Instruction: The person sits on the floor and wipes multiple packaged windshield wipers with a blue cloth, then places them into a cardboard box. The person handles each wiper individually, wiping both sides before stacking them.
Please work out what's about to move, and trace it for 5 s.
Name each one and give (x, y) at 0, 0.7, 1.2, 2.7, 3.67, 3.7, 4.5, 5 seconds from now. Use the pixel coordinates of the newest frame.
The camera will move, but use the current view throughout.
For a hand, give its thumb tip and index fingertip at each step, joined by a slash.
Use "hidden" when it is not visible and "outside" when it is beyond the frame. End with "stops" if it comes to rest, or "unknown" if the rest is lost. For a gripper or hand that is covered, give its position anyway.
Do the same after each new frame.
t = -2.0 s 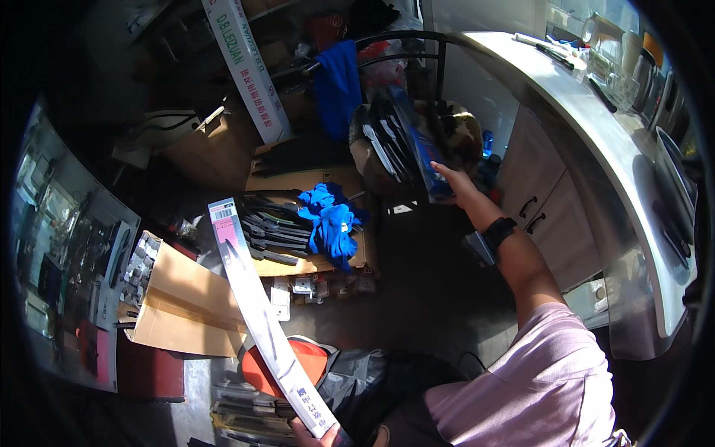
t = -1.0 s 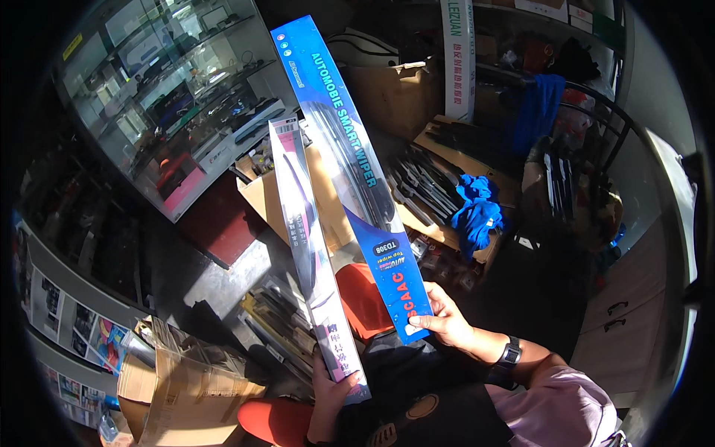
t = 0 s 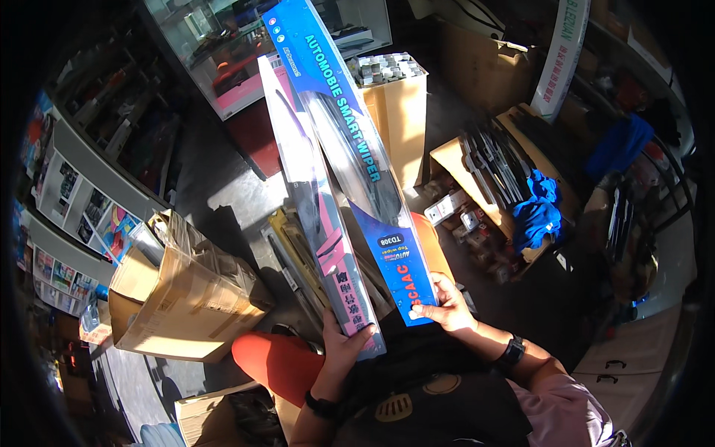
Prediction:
blue wiper package: (355, 156) (340, 168) (339, 179) (302, 198) (277, 232) (276, 233) (273, 245) (297, 230)
pink and white wiper package: (316, 207) (306, 201) (300, 202) (292, 216) (293, 222) (292, 223) (287, 238) (313, 222)
left hand: (372, 325)/(346, 303) (366, 308)/(343, 292) (374, 308)/(349, 290) (373, 316)/(357, 289) (361, 320)/(360, 298) (359, 320)/(360, 298) (326, 315)/(356, 294) (351, 317)/(355, 293)
right hand: (414, 311)/(416, 279) (409, 317)/(406, 283) (405, 320)/(399, 286) (394, 336)/(390, 304) (391, 340)/(385, 311) (391, 340)/(385, 311) (387, 337)/(380, 310) (392, 338)/(381, 305)

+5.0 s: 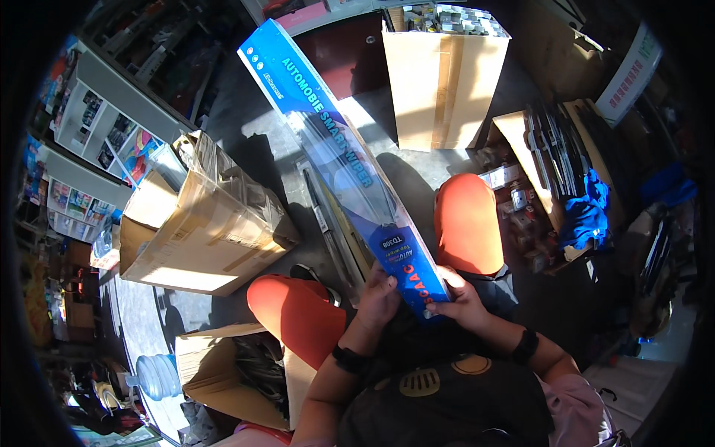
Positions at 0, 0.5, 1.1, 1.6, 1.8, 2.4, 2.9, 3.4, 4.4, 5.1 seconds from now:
blue wiper package: (346, 168) (369, 163) (384, 151) (527, 163) (584, 182) (588, 177) (586, 173) (602, 164) (585, 169) (585, 169)
pink and white wiper package: (366, 162) (333, 173) (348, 153) (493, 159) (569, 174) (548, 206) (542, 213) (565, 190) (563, 194) hidden
blue cloth: (585, 215) (585, 215) (585, 215) (585, 215) (585, 215) (585, 215) (585, 215) (585, 215) (610, 214) (382, 191)
left hand: (391, 278)/(398, 250) (402, 279)/(398, 247) (406, 280)/(396, 247) (433, 281)/(436, 257) (394, 262)/(399, 259) (362, 263)/(360, 266) (363, 265)/(361, 265) (367, 268)/(364, 269) (388, 269)/(388, 268) (397, 219)/(386, 198)
right hand: (428, 309)/(424, 270) (432, 309)/(427, 270) (431, 311)/(425, 263) (491, 305)/(491, 255) (537, 278)/(547, 238) (556, 197)/(562, 189) (551, 199)/(551, 195) (570, 173)/(568, 173) (634, 220)/(624, 208) (386, 184)/(379, 159)

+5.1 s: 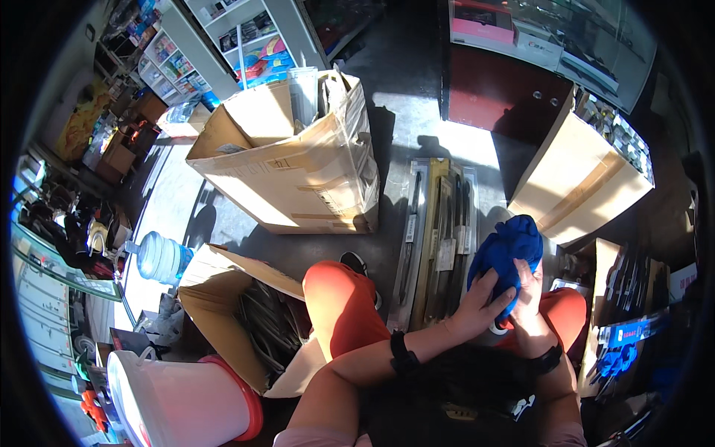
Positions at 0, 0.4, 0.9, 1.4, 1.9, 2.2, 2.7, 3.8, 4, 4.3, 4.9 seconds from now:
blue cloth: (506, 259) (525, 228) (501, 242) (479, 271) (374, 248) (366, 242) (360, 225) (476, 275) (476, 271) (477, 269) (472, 273)
large worn cardboard box: (293, 159) (293, 159) (280, 169) (283, 188) (282, 183) (272, 185) (270, 178) (279, 201) (278, 201) (267, 207) (267, 207)
clear plastic wiper package: hidden hidden (217, 222) (217, 222) (217, 222) (217, 222) (217, 222) (217, 222) (217, 222) (246, 187) (228, 210)
left hand: (503, 292)/(503, 266) (331, 134)/(316, 122) (310, 210)/(303, 208) (337, 253)/(334, 251) (337, 260)/(332, 257) (256, 240)/(217, 252) (271, 232)/(277, 232) (297, 248)/(299, 246) (304, 252)/(305, 254) (267, 225)/(253, 225) (279, 224)/(282, 220)
right hand: (514, 257)/(517, 227) (544, 211)/(524, 201) (519, 224)/(503, 217) (497, 251)/(476, 247) (347, 247)/(342, 209) (340, 239)/(338, 212) (338, 224)/(341, 194) (479, 266)/(476, 255) (481, 259)/(478, 247) (488, 253)/(483, 249) (481, 257)/(471, 252)

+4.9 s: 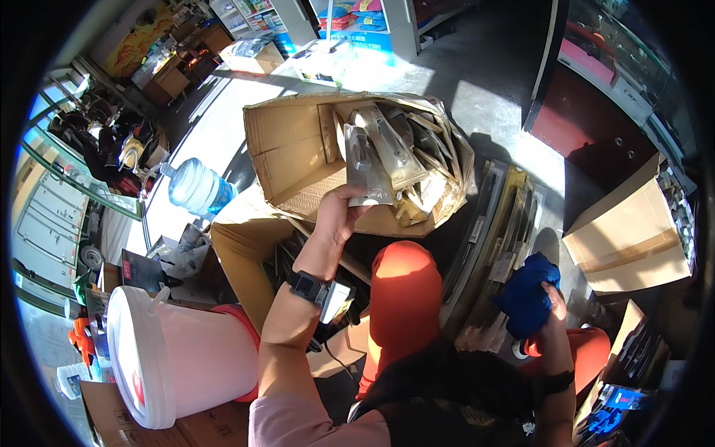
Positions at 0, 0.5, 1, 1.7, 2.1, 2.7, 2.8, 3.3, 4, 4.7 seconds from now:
blue cloth: (527, 294) (480, 302) (485, 345) (519, 331) (514, 345) (578, 300) (580, 295) hidden hidden (529, 315)
clear plastic wiper package: (364, 163) (473, 265) (501, 359) (491, 406) outside (621, 380) (612, 396) (662, 323) (662, 348) (601, 349)
left hand: (355, 188)/(359, 184) (475, 314)/(476, 293) (421, 247)/(452, 245) (374, 264)/(429, 221) (457, 299)/(517, 265) (496, 322)/(518, 293) (497, 322)/(524, 296) (521, 354)/(532, 333) (526, 344)/(536, 318) (491, 307)/(520, 274)
right hand: (544, 283)/(534, 274) (491, 302)/(492, 265) (481, 353)/(498, 298) (509, 337)/(518, 313) (513, 347)/(555, 302) (565, 291)/(615, 252) (571, 289)/(623, 253) unknown

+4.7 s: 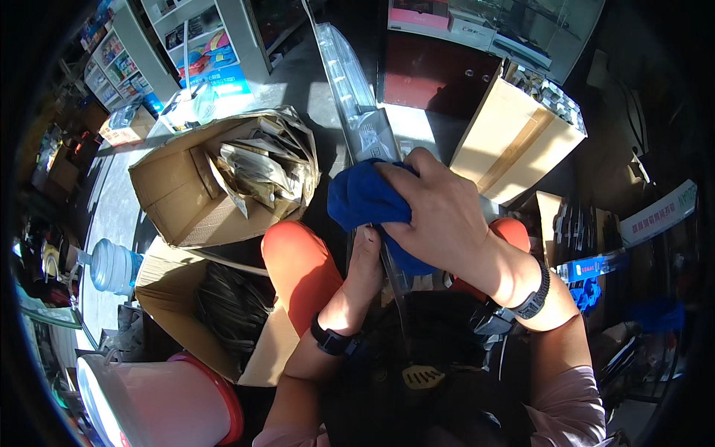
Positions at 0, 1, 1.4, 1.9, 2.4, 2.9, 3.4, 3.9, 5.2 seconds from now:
blue cloth: (374, 207) (420, 236) (377, 165) (446, 247) (406, 163) (436, 241) (471, 86) (406, 284) (472, 215)
clear plastic wiper package: (366, 145) (359, 151) (335, 102) (357, 127) (358, 168) (372, 168) (408, 171) (354, 161) (377, 213)
left hand: (348, 222)/(370, 192) (355, 201)/(399, 191) (367, 220)/(391, 203) (357, 206)/(384, 198) (364, 215)/(392, 208) (348, 177)/(374, 165) (417, 206)/(429, 188) (365, 166)/(364, 160) (394, 182)/(382, 175)
right hand: (387, 220)/(379, 168) (413, 236)/(429, 183) (394, 193)/(402, 116) (448, 232)/(454, 179) (414, 180)/(417, 143) (444, 247)/(434, 216) (468, 57)/(470, 44) (416, 291)/(403, 278) (494, 192)/(475, 192)

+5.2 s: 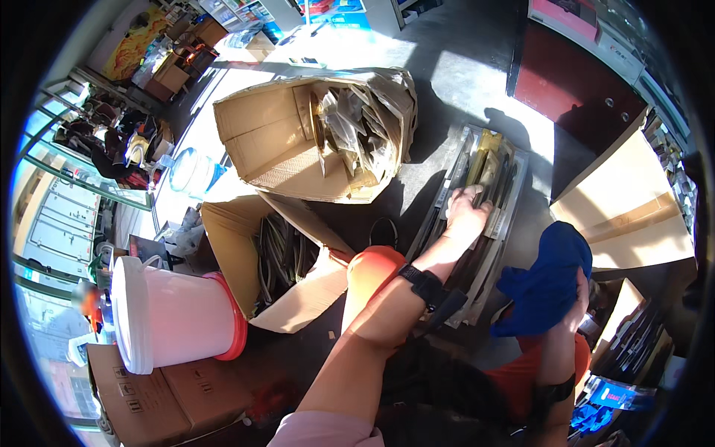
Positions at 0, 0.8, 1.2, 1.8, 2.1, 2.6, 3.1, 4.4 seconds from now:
blue cloth: (544, 282) (538, 262) (521, 272) (460, 291) (455, 301) (459, 346) (487, 345) (449, 360)
clear plastic wiper package: (456, 223) (454, 206) stops
clear plastic wiper package: (318, 134) (328, 114) (344, 106) (415, 234) (410, 247) (370, 231) (307, 275) (299, 281)
left hand: (483, 201)/(475, 187) (327, 117)/(337, 126) (329, 106)/(331, 111) (431, 323)/(432, 304) (395, 214)/(415, 216) (377, 254)/(405, 243) (275, 263)/(320, 222) (272, 267)/(326, 220)
right hand: (579, 271)/(562, 256) (565, 252)/(533, 231) (556, 261)/(521, 242) (460, 286)/(448, 252) (452, 304)/(446, 262) (439, 368)/(489, 323) (479, 349)/(503, 318) (444, 368)/(452, 341)

